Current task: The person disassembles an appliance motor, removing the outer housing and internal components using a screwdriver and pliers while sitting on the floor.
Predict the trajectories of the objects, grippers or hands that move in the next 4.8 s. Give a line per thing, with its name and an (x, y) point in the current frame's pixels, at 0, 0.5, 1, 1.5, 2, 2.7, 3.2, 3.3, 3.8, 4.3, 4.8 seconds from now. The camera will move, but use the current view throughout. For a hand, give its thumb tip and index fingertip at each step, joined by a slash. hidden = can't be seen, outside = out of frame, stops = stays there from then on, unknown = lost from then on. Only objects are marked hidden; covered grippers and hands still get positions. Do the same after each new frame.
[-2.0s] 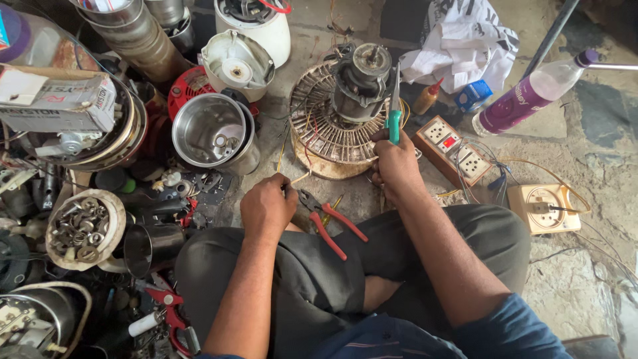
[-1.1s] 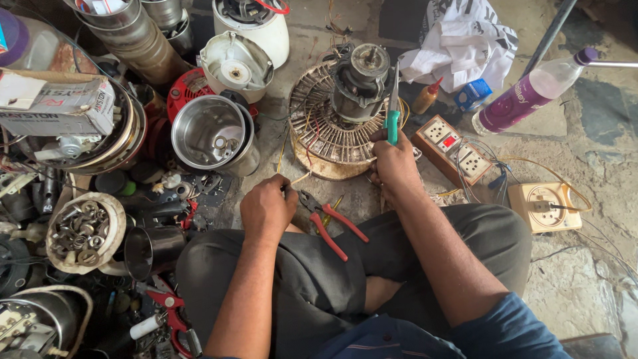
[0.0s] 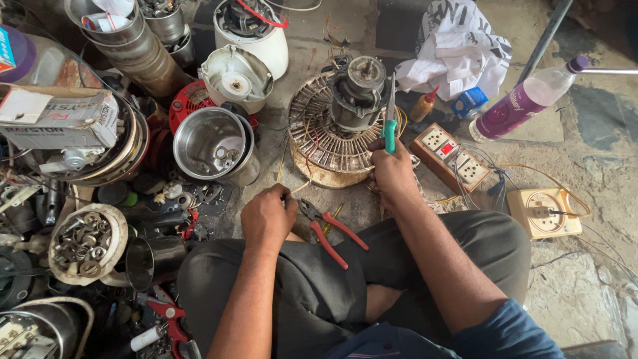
green-handled long-nose pliers: (390, 125) (390, 125) (390, 125) (390, 124) (388, 127) (391, 125) (391, 126) (391, 127) (392, 129) (421, 193) (453, 343)
soldering iron: (286, 196) (287, 197) (282, 195) (267, 191) (273, 188) (251, 186) (230, 176) (230, 177) (231, 177) (230, 175) (235, 173)
left hand: (292, 197)/(286, 194) (293, 198)/(286, 194) (288, 196)/(282, 191) (270, 192)/(263, 189) (275, 191)/(270, 187) (252, 186)/(247, 179) (231, 180)/(226, 174) (231, 179)/(227, 174) (233, 180)/(229, 173) (231, 178)/(226, 171) (237, 183)/(236, 175)
right hand: (376, 156)/(372, 147) (376, 156)/(372, 148) (377, 156)/(373, 148) (376, 156)/(372, 147) (376, 157)/(372, 149) (377, 156)/(373, 148) (378, 158)/(373, 150) (376, 158)/(373, 150) (372, 155)/(370, 146) (418, 219)/(411, 214) (548, 276)/(537, 271)

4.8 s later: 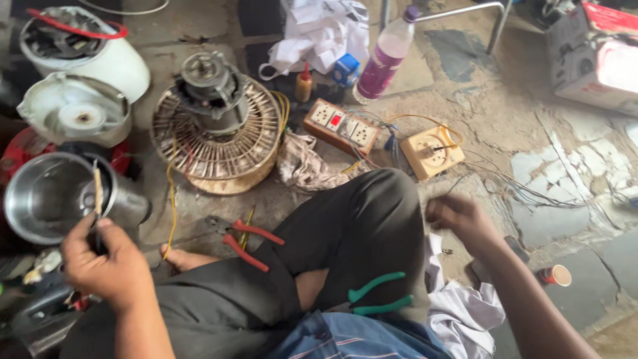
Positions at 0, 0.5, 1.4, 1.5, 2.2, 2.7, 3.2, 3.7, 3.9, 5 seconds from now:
grey metal electric motor: (211, 93) (211, 93) (211, 93) (211, 93) (211, 93) (211, 93) (183, 99) (182, 96) (142, 94) (63, 118)
soldering iron: (98, 217) (107, 222) (127, 214) (127, 213) (126, 214) hidden hidden hidden hidden hidden
left hand: (105, 228)/(101, 219) (110, 226)/(99, 220) (135, 218)/(129, 209) (135, 219)/(129, 209) (131, 230)/(131, 219) (179, 211)/(151, 198) (231, 131)/(155, 114) (232, 117)/(172, 97) (193, 114)/(147, 94) (85, 130)/(103, 107)
right hand: (434, 207)/(427, 206) (414, 169)/(425, 162) (414, 159)/(422, 159) (412, 160)/(421, 160) (427, 156)/(433, 158) (396, 150)/(399, 159) (323, 162)/(328, 155) (334, 165)/(337, 157) (335, 159)/(338, 147) (196, 156)/(204, 154)

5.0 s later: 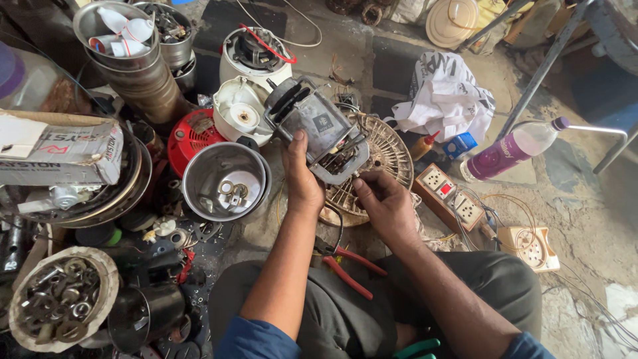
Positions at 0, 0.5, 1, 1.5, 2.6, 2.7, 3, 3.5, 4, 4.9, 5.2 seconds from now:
grey metal electric motor: (316, 128) (315, 130) (302, 126) (300, 128) (318, 129) (319, 129) (328, 133) (329, 132) stops
left hand: (296, 136)/(300, 118) (295, 138)/(302, 120) (266, 131)/(295, 113) (260, 134)/(298, 111) (287, 133)/(325, 124) (288, 134)/(326, 127) (295, 134)/(330, 129) (312, 138)/(322, 124) (316, 140)/(314, 119) (311, 139)/(319, 122) (321, 142)/(310, 122)
right hand: (356, 183)/(357, 183) (356, 187)/(357, 184) (334, 218)/(332, 195) (369, 207)/(364, 192) (342, 202)/(345, 179) (342, 203)/(345, 179) (345, 208)/(344, 187) (357, 213)/(356, 194) (355, 215)/(350, 204) stops

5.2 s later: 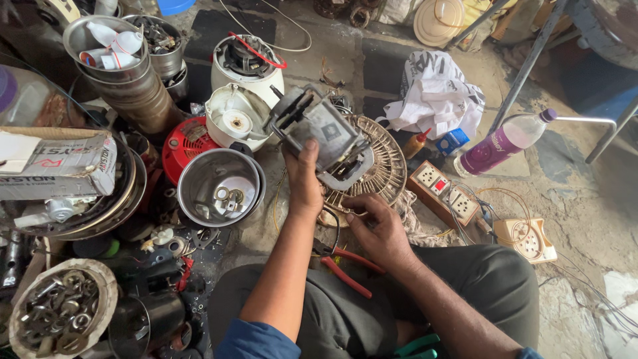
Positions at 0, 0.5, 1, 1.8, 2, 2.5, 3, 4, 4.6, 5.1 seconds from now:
grey metal electric motor: (322, 137) (327, 137) (325, 148) (328, 145) (330, 146) (336, 153) (349, 156) (323, 157) (320, 150) (320, 151)
left hand: (309, 144)/(300, 125) (329, 152)/(303, 128) (296, 146)/(320, 137) (306, 149)/(325, 138) (321, 150)/(324, 140) (324, 154)/(326, 144) (340, 159)/(339, 149) (292, 147)/(310, 141) (291, 141)/(311, 138) (295, 140)/(308, 140)
right hand: (350, 218)/(346, 204) (350, 218)/(346, 206) (354, 222)/(350, 210) (353, 223)/(348, 212) (353, 224)/(349, 213) (373, 221)/(376, 201) (384, 188)/(382, 177) (381, 175)/(381, 165) (350, 112)/(351, 107) (429, 163)/(424, 154)

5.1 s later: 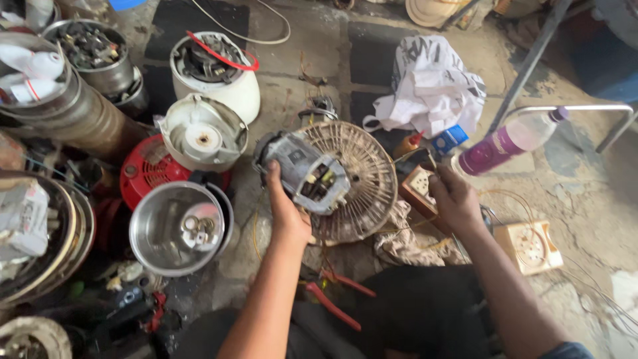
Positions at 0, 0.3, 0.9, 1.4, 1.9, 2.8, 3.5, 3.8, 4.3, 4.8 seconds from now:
grey metal electric motor: (303, 173) (302, 178) (307, 176) (307, 173) (310, 174) (325, 151) (329, 156) (328, 150) (333, 150) (335, 151)
left hand: (270, 166)/(289, 156) (272, 171)/(292, 158) (280, 170)/(293, 161) (283, 169)/(291, 161) (289, 170)/(296, 159) (326, 171)/(302, 166) (325, 176)/(312, 169) (346, 189)/(347, 170) (344, 186)/(352, 170) (349, 187)/(353, 170)
right hand: (432, 179)/(427, 166) (454, 208)/(448, 195) (467, 224)/(461, 222) (419, 246)/(421, 238) (431, 256)/(430, 231) (372, 246)/(381, 214) (364, 193)/(367, 150) (361, 177)/(369, 172) stops

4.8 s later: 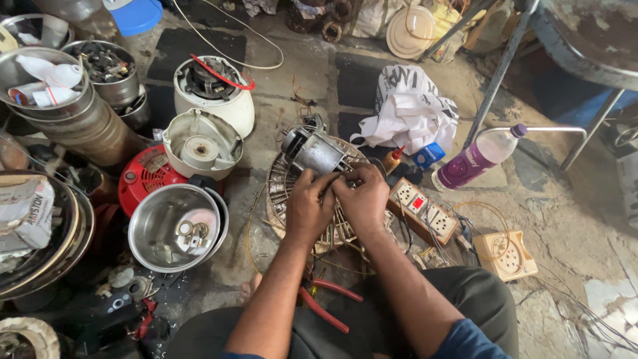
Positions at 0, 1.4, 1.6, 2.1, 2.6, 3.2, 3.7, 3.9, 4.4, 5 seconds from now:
grey metal electric motor: (319, 155) (311, 153) (311, 154) (312, 156) (313, 159) (316, 158) (330, 175) (327, 179) (324, 199) (317, 205)
left hand: (332, 188)/(336, 172) (331, 181)/(328, 173) (334, 181)/(332, 171) (320, 172)/(319, 169) (265, 156)/(267, 150) (293, 168)/(283, 157) (303, 177)/(308, 192) (298, 178)/(303, 188) (303, 190)/(299, 194) (291, 194)/(291, 198)
right hand: (340, 178)/(347, 177) (342, 189)/(340, 174) (342, 192)/(340, 175) (353, 188)/(351, 174) (367, 187)/(367, 174) (345, 180)/(345, 168) (337, 201)/(336, 180) (331, 219)/(333, 195) (350, 268)/(355, 239) (355, 235)/(357, 226)

